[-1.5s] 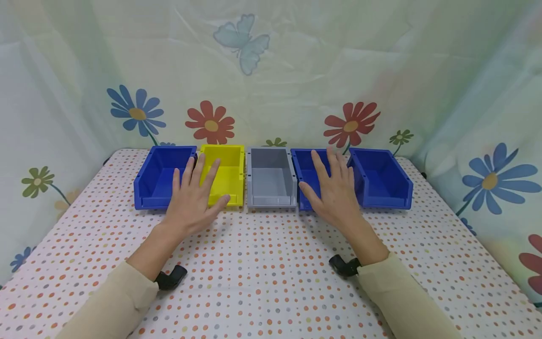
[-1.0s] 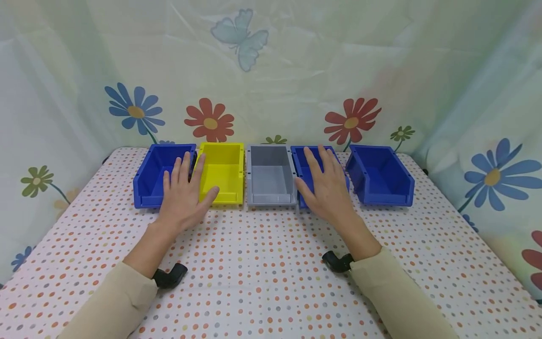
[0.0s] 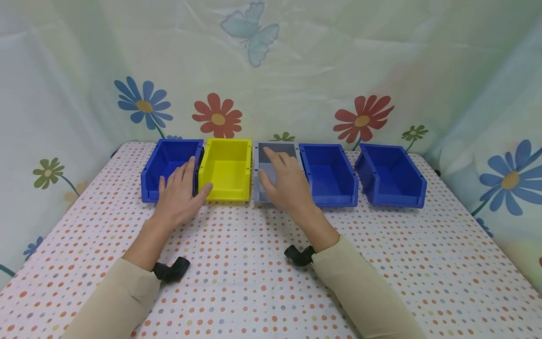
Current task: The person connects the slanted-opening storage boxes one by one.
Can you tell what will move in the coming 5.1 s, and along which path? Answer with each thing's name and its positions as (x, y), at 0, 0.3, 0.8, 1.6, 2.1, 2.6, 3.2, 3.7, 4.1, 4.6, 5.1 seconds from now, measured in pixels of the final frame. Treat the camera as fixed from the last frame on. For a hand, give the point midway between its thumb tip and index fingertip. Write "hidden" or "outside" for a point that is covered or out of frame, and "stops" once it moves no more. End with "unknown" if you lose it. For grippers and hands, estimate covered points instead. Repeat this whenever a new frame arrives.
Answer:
yellow storage bin: (226, 170) (226, 170) (226, 170) (226, 170) (226, 170) (225, 169) (226, 169) (227, 155) (229, 151) (227, 155) (226, 156)
gray storage bin: (274, 170) (274, 170) (274, 170) (274, 170) (279, 171) (284, 166) stops
right hand: (274, 159) (261, 158) (252, 164) (251, 169) (250, 167) (257, 163) (256, 165) (261, 156) stops

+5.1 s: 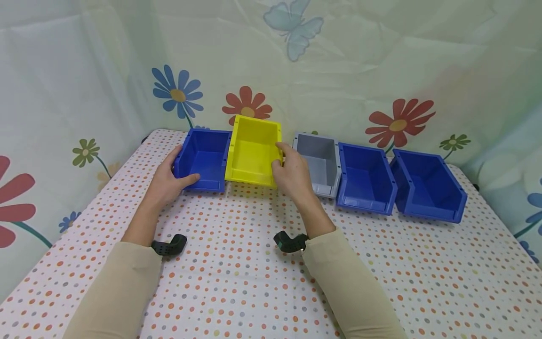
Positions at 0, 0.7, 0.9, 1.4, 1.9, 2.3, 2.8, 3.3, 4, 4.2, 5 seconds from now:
yellow storage bin: (254, 151) (255, 151) (255, 152) (255, 152) (256, 151) (256, 152) (256, 154) (256, 157) (256, 160) (256, 162) (255, 165)
right hand: (289, 151) (288, 149) (285, 147) (248, 147) (236, 151) (234, 153) (234, 155) (234, 157) (234, 161) (234, 162) (234, 165)

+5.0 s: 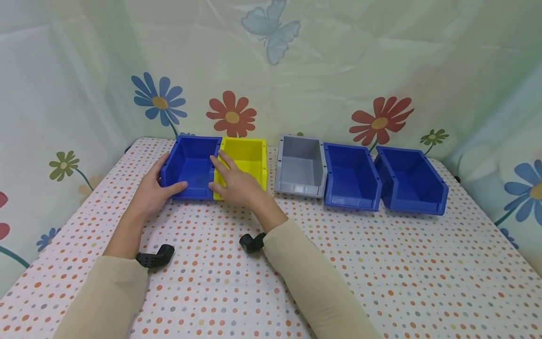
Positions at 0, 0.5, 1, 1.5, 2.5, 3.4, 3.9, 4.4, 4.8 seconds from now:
blue storage bin: (351, 177) (351, 177) (351, 177) (351, 177) (351, 177) (351, 177) (351, 177) (360, 174) (364, 174)
right hand: (221, 170) (223, 169) (225, 169) (239, 159) (295, 153) (309, 157) (317, 162) (330, 164) (330, 163)

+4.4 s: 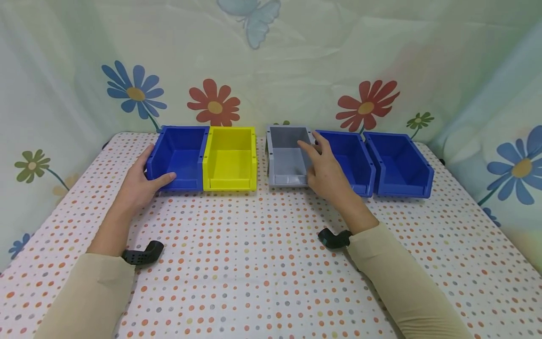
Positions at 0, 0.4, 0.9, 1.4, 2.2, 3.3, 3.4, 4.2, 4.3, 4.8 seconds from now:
gray storage bin: (290, 155) (290, 156) (290, 155) (289, 155) (291, 156) (293, 143) (293, 140) (286, 140) (285, 141) (284, 145)
blue storage bin: (347, 162) (351, 162) (351, 162) (351, 162) (359, 163) stops
right hand: (317, 153) (317, 153) (323, 150) (315, 153) (323, 155) (327, 143) (327, 141) (322, 142) (321, 142) (319, 145)

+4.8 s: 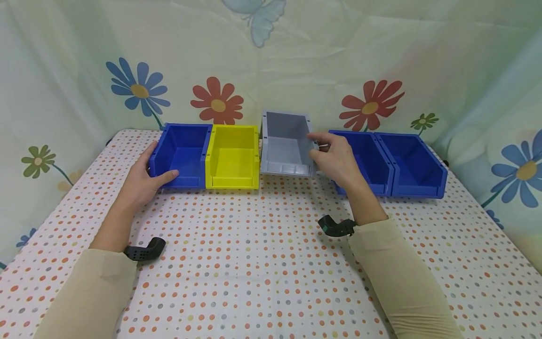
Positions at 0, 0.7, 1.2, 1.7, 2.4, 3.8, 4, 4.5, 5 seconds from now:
right hand: (322, 144) (321, 143) (317, 136) (302, 133) (280, 141) (275, 147) stops

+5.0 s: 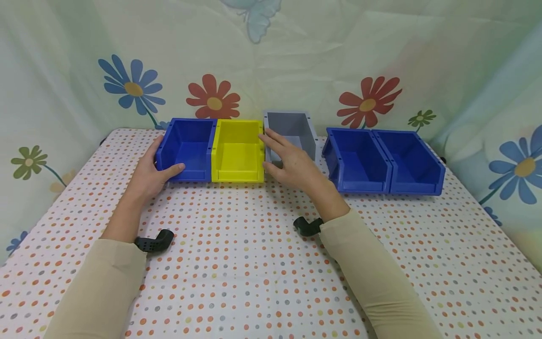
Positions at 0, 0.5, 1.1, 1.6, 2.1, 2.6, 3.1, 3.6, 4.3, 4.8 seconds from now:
right hand: (273, 149) (273, 152) (274, 153) (273, 154) (273, 158) (274, 160) (286, 146) (316, 139) (354, 134) (372, 136)

